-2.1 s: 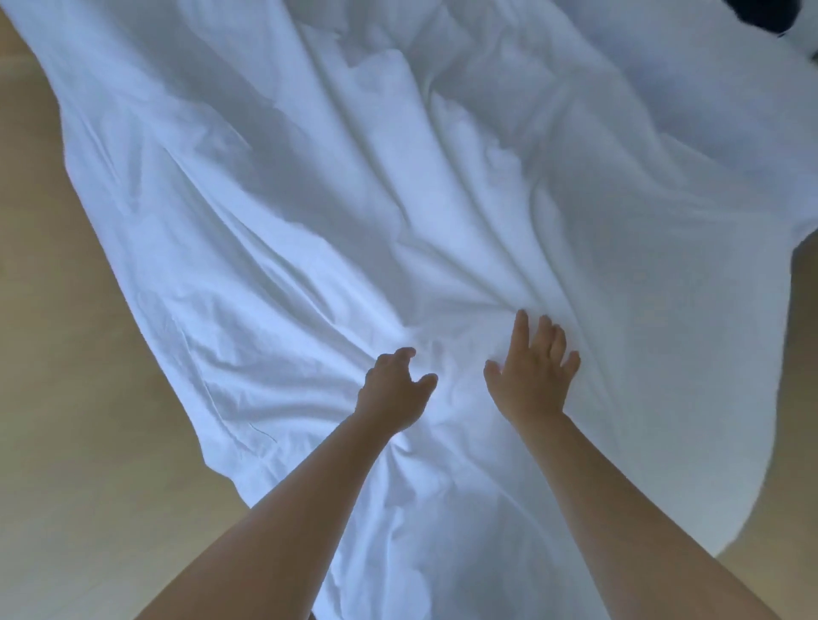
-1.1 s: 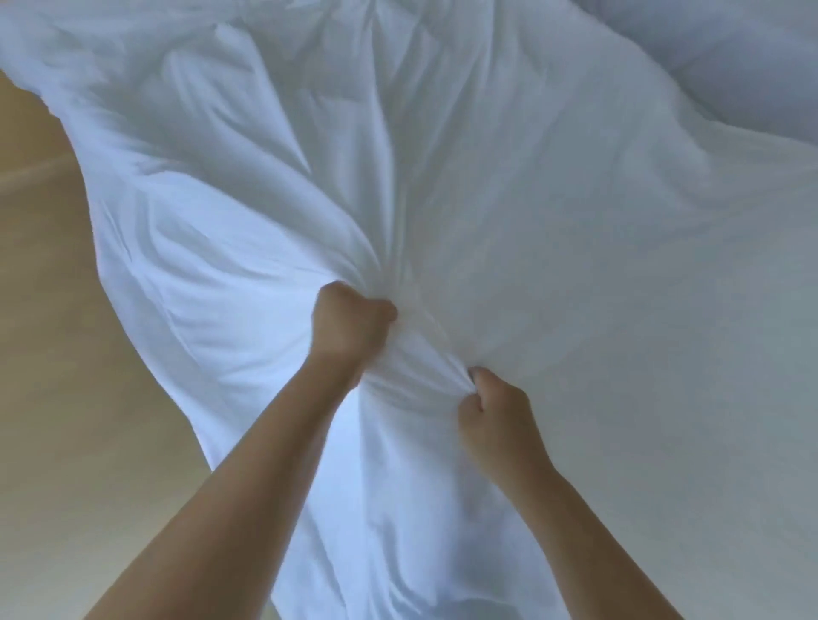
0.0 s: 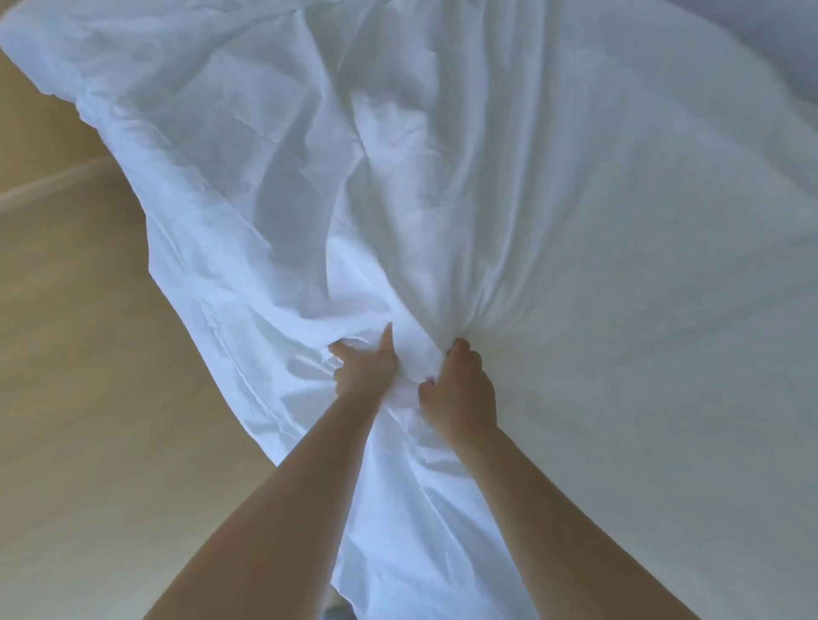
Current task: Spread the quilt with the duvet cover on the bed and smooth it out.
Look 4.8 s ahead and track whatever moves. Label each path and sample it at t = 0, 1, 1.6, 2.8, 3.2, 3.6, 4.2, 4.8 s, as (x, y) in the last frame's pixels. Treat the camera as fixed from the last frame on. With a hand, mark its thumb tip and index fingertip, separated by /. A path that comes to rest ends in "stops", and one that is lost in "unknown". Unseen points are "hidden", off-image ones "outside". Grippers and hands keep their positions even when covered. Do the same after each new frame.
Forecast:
white quilt in duvet cover: (505, 281) (413, 293) (404, 284) (329, 278) (247, 180) (204, 83) (161, 46) (122, 23)
left hand: (383, 326)/(338, 346) (255, 390)/(238, 422) (255, 368)/(233, 368) (175, 375)/(167, 376) (111, 304)/(111, 310) (85, 163)/(94, 171) (99, 113)/(108, 139) (84, 114)/(85, 123)
right hand: (431, 376)/(459, 343) (337, 474)/(341, 467) (446, 356)/(456, 371) (314, 326)/(321, 336) (166, 254)/(181, 244) (96, 161)/(119, 152) (98, 119)/(107, 107) (76, 56)/(67, 57)

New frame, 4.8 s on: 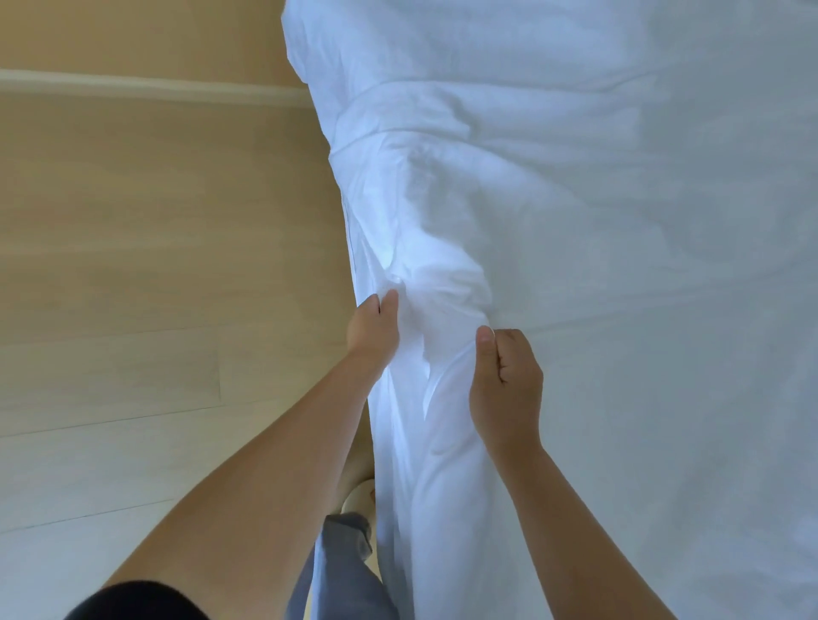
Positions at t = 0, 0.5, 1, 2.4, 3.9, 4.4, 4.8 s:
white quilt in duvet cover: (588, 300) (614, 302) (644, 285) (581, 264) (562, 265) (541, 200) (513, 138)
left hand: (389, 288)/(388, 316) (343, 238)/(375, 250) (487, 224)/(440, 262) (394, 387)/(388, 385) (379, 388)/(343, 377) (375, 144)/(362, 164) (330, 75)/(308, 65)
right hand: (487, 331)/(487, 366) (537, 263)/(538, 322) (728, 264)/(703, 299) (475, 321)/(466, 315) (429, 290)/(448, 271) (388, 190)/(414, 154) (368, 137)/(399, 97)

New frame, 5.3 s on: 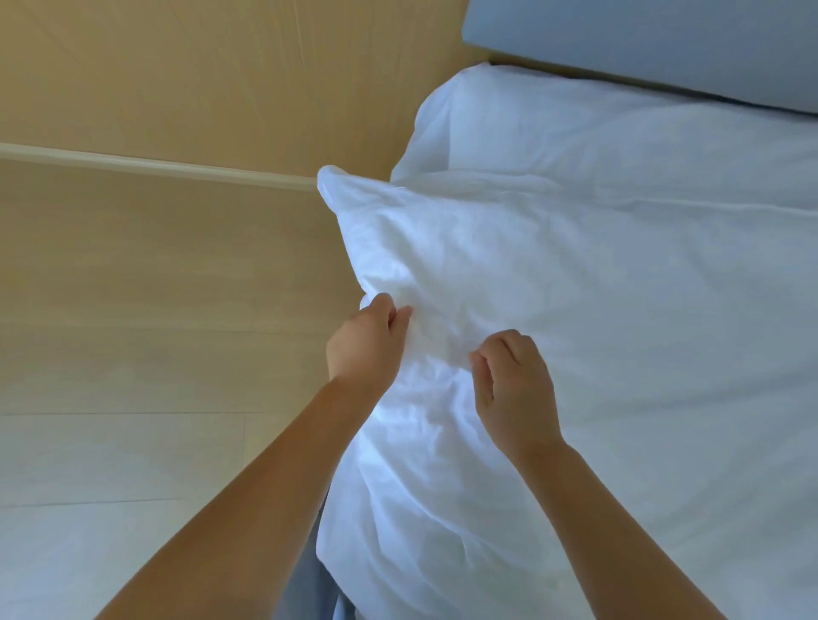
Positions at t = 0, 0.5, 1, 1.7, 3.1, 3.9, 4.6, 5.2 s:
white quilt in duvet cover: (594, 396) (591, 410) (581, 393) (519, 361) (600, 291) (607, 359) (652, 509) outside
left hand: (400, 300)/(385, 327) (407, 380)/(384, 407) (395, 312)/(404, 345) (406, 379)/(371, 381) (488, 366)/(457, 350) (502, 460)/(485, 429) (532, 596)/(528, 571) outside
right hand: (484, 349)/(483, 362) (438, 343)/(450, 361) (448, 329)/(460, 341) (403, 163)/(428, 177) (499, 210)/(503, 227) (524, 375)/(532, 388) (523, 553)/(538, 531) outside/(603, 616)

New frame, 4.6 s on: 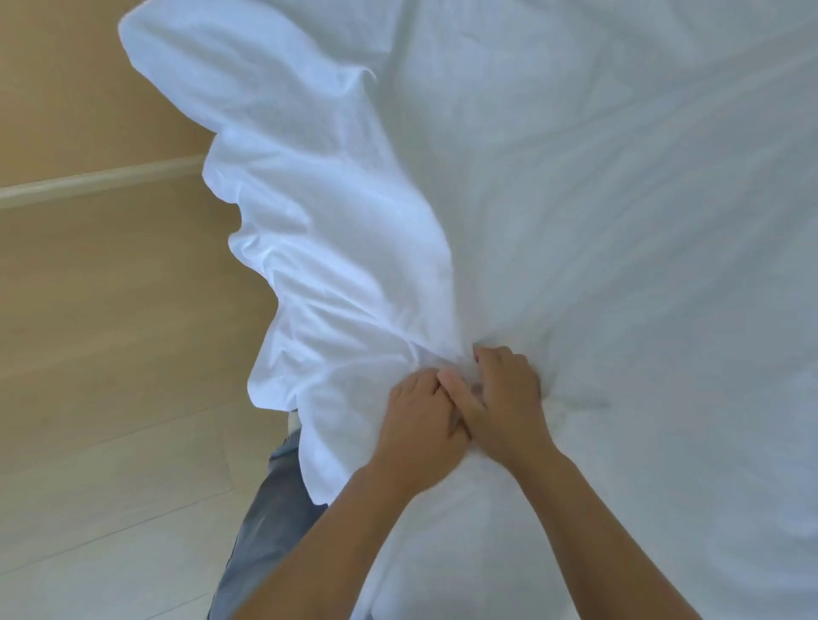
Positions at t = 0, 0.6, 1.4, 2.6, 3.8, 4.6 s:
white quilt in duvet cover: (550, 288) (607, 425) outside outside outside outside
left hand: (464, 411)/(467, 401) (501, 577)/(495, 601) outside outside outside outside
right hand: (438, 370)/(464, 361) (531, 442)/(549, 416) outside outside outside outside

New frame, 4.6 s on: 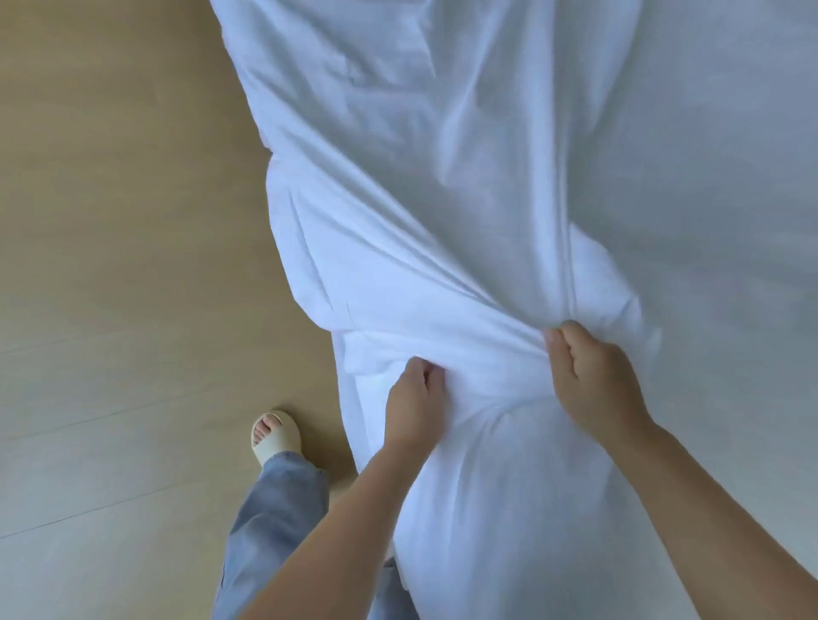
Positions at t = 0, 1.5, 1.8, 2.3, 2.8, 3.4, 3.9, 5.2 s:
white quilt in duvet cover: (569, 288) (607, 487) outside (549, 480) (559, 542) (593, 554) outside outside
left hand: (435, 364)/(436, 383) (465, 609)/(436, 584) outside outside outside outside/(359, 603) outside outside
right hand: (549, 330)/(565, 354) (490, 609)/(492, 565) outside outside outside outside outside outside

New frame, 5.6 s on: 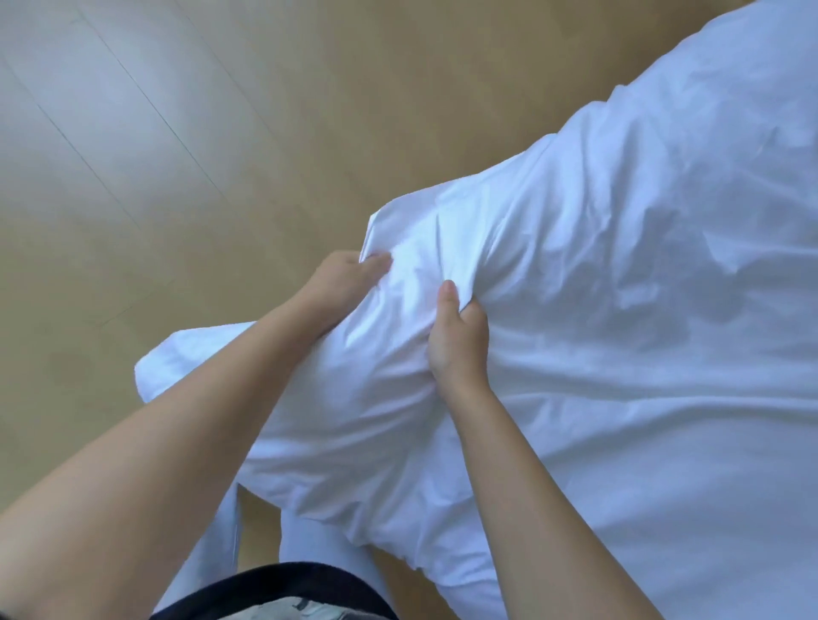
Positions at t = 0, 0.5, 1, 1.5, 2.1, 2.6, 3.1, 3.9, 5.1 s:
white quilt in duvet cover: (620, 339) (623, 339) (626, 336) (629, 340) (618, 332) (611, 307) (607, 272) (634, 241) (637, 236)
left hand: (393, 258)/(389, 292) (379, 297)/(403, 326) (421, 305)/(408, 314) (400, 297)/(390, 309) (369, 267)/(351, 287) (433, 262)/(414, 280) (498, 254)/(474, 260) (516, 189)/(479, 204) (517, 181)/(487, 158)
right hand: (455, 279)/(439, 284) (465, 291)/(458, 282) (469, 267)/(440, 272) (532, 347)/(520, 374) (489, 297)/(484, 321) (472, 281)/(484, 298) (524, 270)/(522, 271) (571, 231)/(598, 242) (631, 228)/(627, 254)

